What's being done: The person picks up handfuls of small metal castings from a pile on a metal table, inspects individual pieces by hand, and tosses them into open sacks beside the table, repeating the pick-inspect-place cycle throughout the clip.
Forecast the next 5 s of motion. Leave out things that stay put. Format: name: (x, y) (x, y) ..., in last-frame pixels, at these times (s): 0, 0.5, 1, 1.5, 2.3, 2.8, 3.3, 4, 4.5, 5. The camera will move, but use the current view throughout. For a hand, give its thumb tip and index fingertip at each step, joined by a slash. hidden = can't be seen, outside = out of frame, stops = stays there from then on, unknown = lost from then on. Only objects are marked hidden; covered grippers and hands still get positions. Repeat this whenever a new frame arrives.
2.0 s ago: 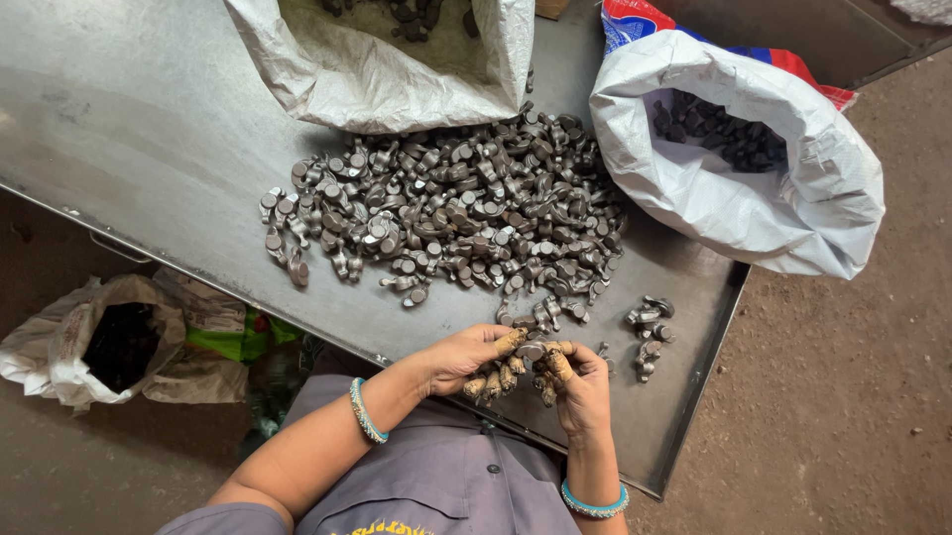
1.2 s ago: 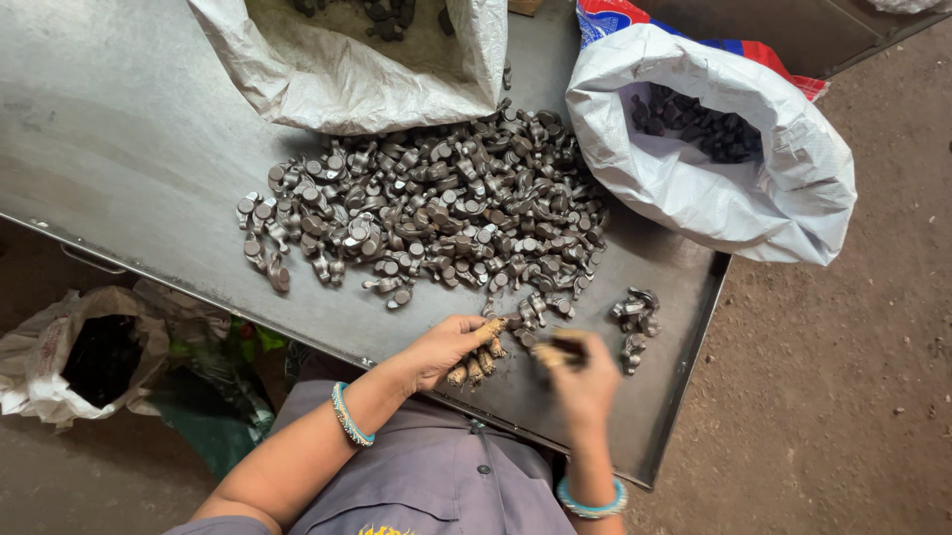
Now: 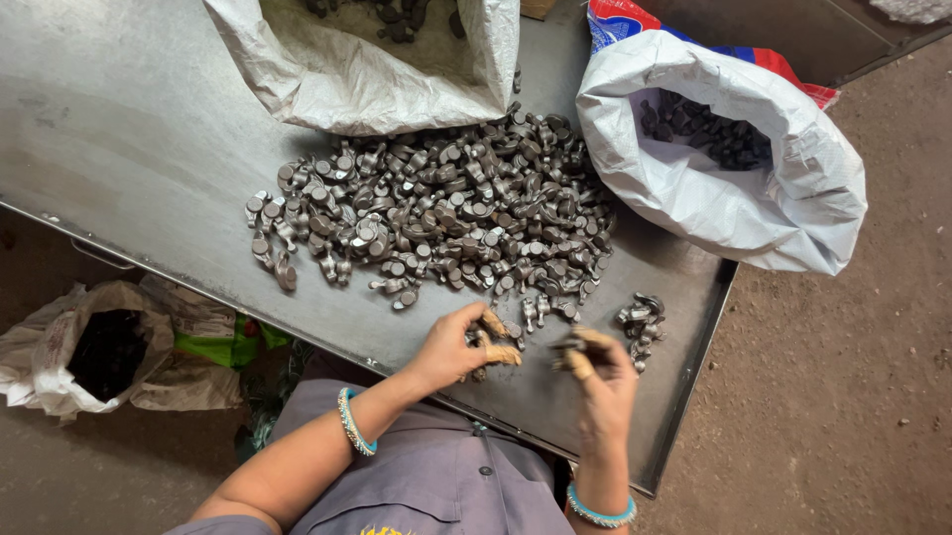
handful of metal castings: (479, 351) (467, 327) (478, 342) (476, 344) (479, 349) (466, 325) (469, 328) (476, 340) (482, 360) (487, 368)
small metal casting: hidden hidden (524, 338) (523, 335) (521, 342) (645, 351) (679, 350) stops
small metal casting: hidden hidden hidden hidden hidden hidden (547, 323) (519, 339) stops
left hand: (514, 358)/(496, 337) (491, 314)/(481, 304) (516, 355)/(501, 332) (511, 340)/(502, 329) (511, 331)/(499, 341) (493, 323)/(484, 300) (497, 328)/(492, 307) (510, 345)/(510, 322) (514, 331)/(520, 339) (513, 326)/(533, 342)
right hand: (574, 353)/(583, 334) (512, 342)/(504, 307) (540, 348)/(554, 326) (537, 348)/(549, 326) (541, 343)/(536, 326) (624, 343)/(647, 331) (536, 327)/(552, 318) (545, 354)/(556, 342) (549, 339)/(550, 322) (547, 333)/(542, 323)

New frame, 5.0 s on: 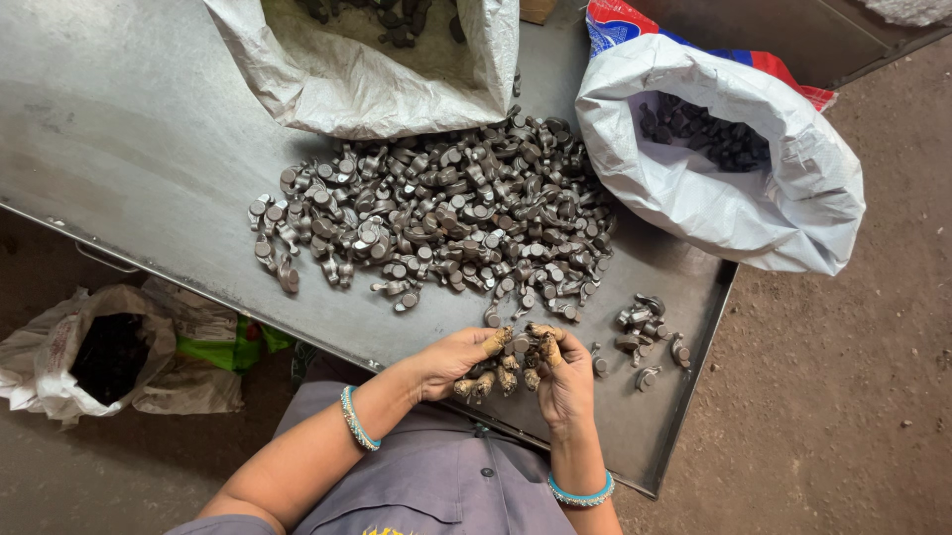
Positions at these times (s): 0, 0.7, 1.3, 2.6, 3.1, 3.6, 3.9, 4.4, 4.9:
handful of metal castings: (488, 370) (466, 349) (467, 372) (464, 371) (463, 369) (466, 365) (463, 367) (473, 366) (477, 372)
small metal casting: hidden (526, 335) (552, 344) hidden hidden hidden hidden hidden hidden
small metal casting: hidden hidden hidden hidden (530, 357) (545, 349) (561, 365) (557, 361) (558, 351)
left hand: (514, 328)/(534, 344) (487, 315)/(493, 328) (489, 329)/(501, 348) (485, 324)/(503, 356) (484, 329)/(507, 349) (483, 322)/(507, 342) (482, 323)/(505, 342) (482, 312)/(504, 331) (495, 323)/(517, 348)
right hand: (547, 335)/(543, 325) (517, 349)/(531, 319) (562, 343)/(559, 329) (499, 310)/(513, 273) (550, 358)/(557, 338) (531, 350)/(552, 334) (574, 344)/(564, 337) (565, 351)/(554, 332) (564, 352)/(574, 328)

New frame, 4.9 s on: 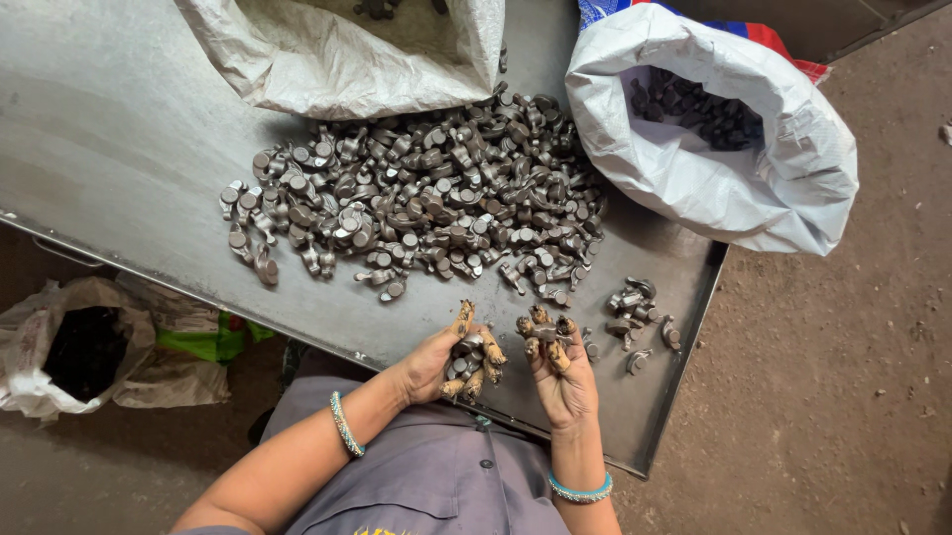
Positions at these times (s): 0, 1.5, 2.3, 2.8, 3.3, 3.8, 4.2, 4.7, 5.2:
handful of metal castings: (467, 360) (470, 360) (471, 359) (469, 363) (471, 363) (470, 362) (469, 363) (472, 360) (456, 197)
small metal casting: hidden (512, 277) (512, 277) (524, 307) (547, 317) (534, 321) (526, 326) hidden hidden
left hand: (485, 310)/(508, 335) (486, 308)/(507, 344) (490, 312)/(515, 346) (494, 319)/(513, 350) (489, 317)/(513, 350) (487, 318)/(513, 352) (491, 319)/(509, 343) (486, 316)/(521, 342) (417, 141)/(464, 151)
right hand: (554, 337)/(564, 312) (562, 331)/(563, 308) (518, 306)/(529, 289) (530, 314)/(544, 300) (558, 310)/(543, 309) (547, 327)/(560, 315) (540, 339)/(562, 326) (530, 310)/(540, 285) (519, 286)/(532, 260)

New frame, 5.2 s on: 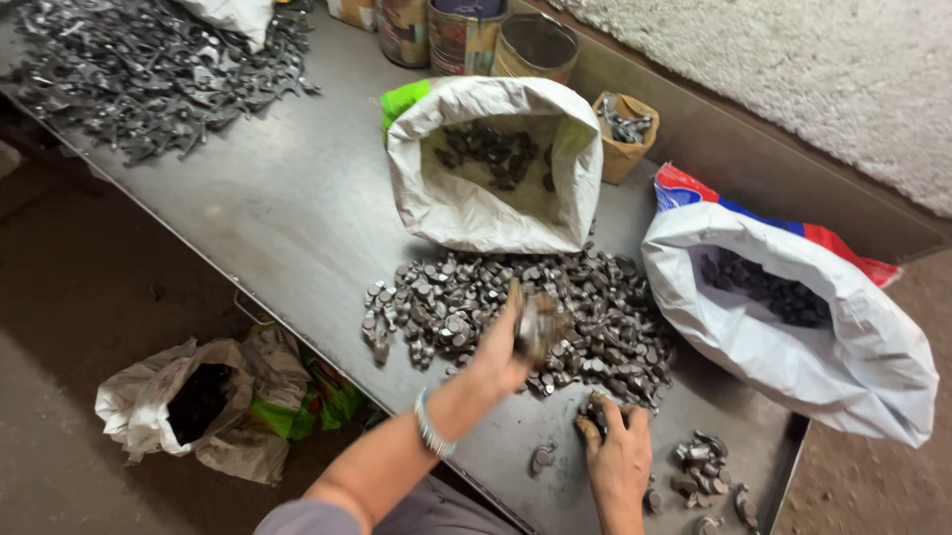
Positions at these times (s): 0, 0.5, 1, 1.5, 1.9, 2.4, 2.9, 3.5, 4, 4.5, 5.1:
small metal casting: hidden hidden (587, 449) (572, 457) (584, 472) hidden hidden hidden hidden hidden hidden
small metal casting: (541, 459) (541, 459) hidden hidden hidden (538, 463) (571, 456) (571, 467) hidden hidden hidden
small metal casting: hidden hidden hidden (575, 413) (575, 413) (575, 413) (575, 413) (575, 413) (575, 413) (581, 435) (602, 442)
handful of metal castings: hidden hidden hidden hidden hidden hidden hidden hidden (535, 466) (514, 462) (516, 482)
left hand: (515, 274)/(552, 289) (550, 271)/(556, 259) (563, 475)/(565, 421) (560, 458)/(561, 439) (562, 464)/(563, 444) (540, 482)/(541, 433) (562, 471)/(567, 426) (565, 446)/(568, 449) (550, 424)/(558, 446) (543, 423)/(545, 441) (552, 447)/(556, 474)
right hand: (583, 422)/(599, 398) (584, 421)/(589, 397) (613, 458)/(610, 446) (599, 465)/(596, 456) (605, 470)/(605, 462) (571, 452)/(601, 437) (587, 468)/(610, 461) (598, 460)/(598, 453) (576, 472)/(586, 457) (561, 449)/(593, 441) (612, 458)/(604, 438)

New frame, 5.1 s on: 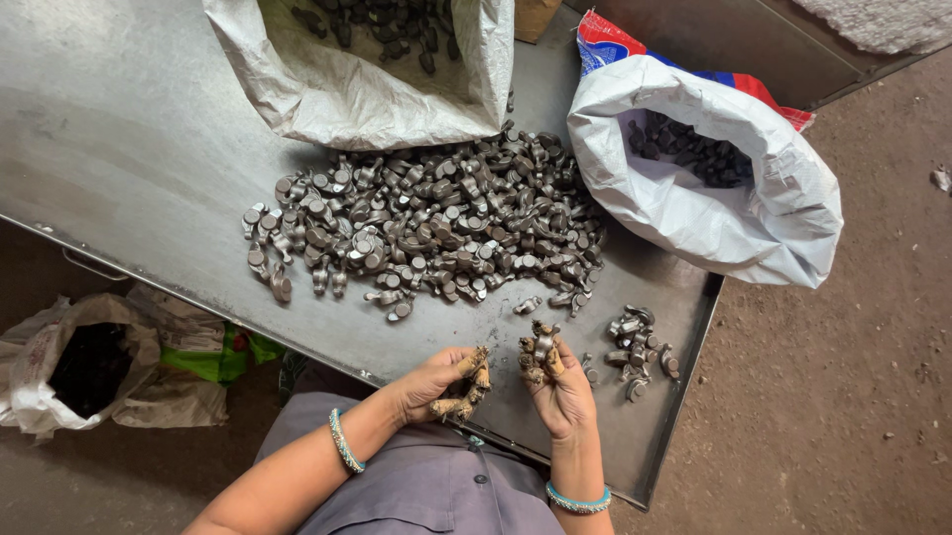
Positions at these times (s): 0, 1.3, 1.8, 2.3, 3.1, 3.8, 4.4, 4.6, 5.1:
small metal casting: (527, 306) (542, 340) hidden hidden hidden hidden hidden hidden hidden
small metal casting: hidden hidden hidden hidden (510, 325) (513, 363) (507, 362) (507, 363) hidden
left hand: (493, 347)/(500, 371) (500, 354)/(510, 382) (487, 337)/(512, 367) (495, 345)/(514, 370) (464, 322)/(483, 337) (502, 361)/(517, 369) (500, 349)/(515, 382) (500, 348)/(513, 383) (498, 342)/(509, 367)
right hand: (551, 343)/(542, 326) (550, 346)/(548, 325) (528, 330)/(533, 314) (545, 299)/(566, 281) (521, 341)/(525, 321) (528, 369)/(538, 342) (522, 354)/(514, 336) (520, 351)/(511, 336) (524, 324)/(547, 303)

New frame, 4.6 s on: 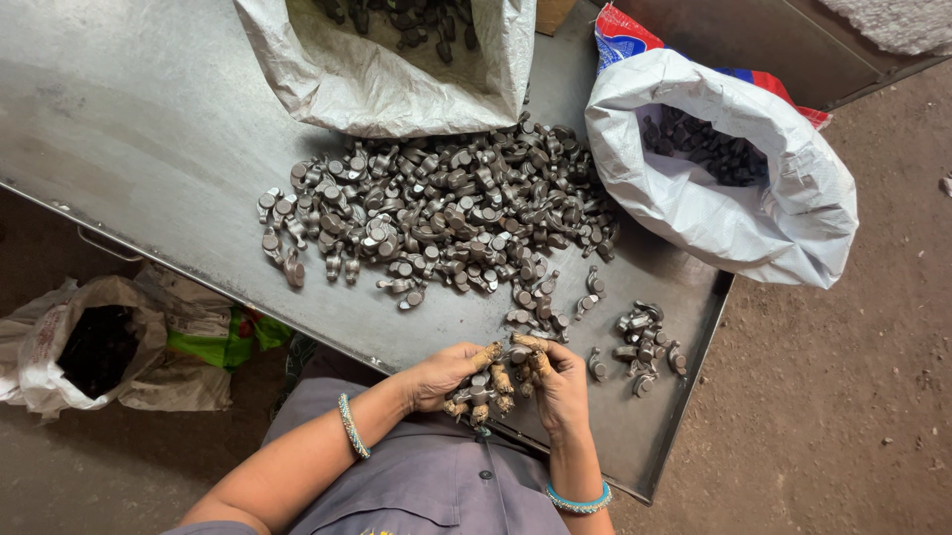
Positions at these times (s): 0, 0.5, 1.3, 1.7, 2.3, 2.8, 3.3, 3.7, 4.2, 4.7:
small metal casting: hidden (548, 316) (544, 343) (545, 345) (548, 342) (550, 351) (547, 350) (548, 353) (645, 331) hidden
right hand: (527, 343)/(518, 329) (531, 317)/(555, 297) (560, 343)/(576, 317) (562, 350)/(579, 325) (566, 341)/(571, 320) (563, 342)/(568, 328) (568, 357)/(572, 340) (565, 358)/(574, 345) (645, 330)/(666, 330) (534, 348)/(542, 333)

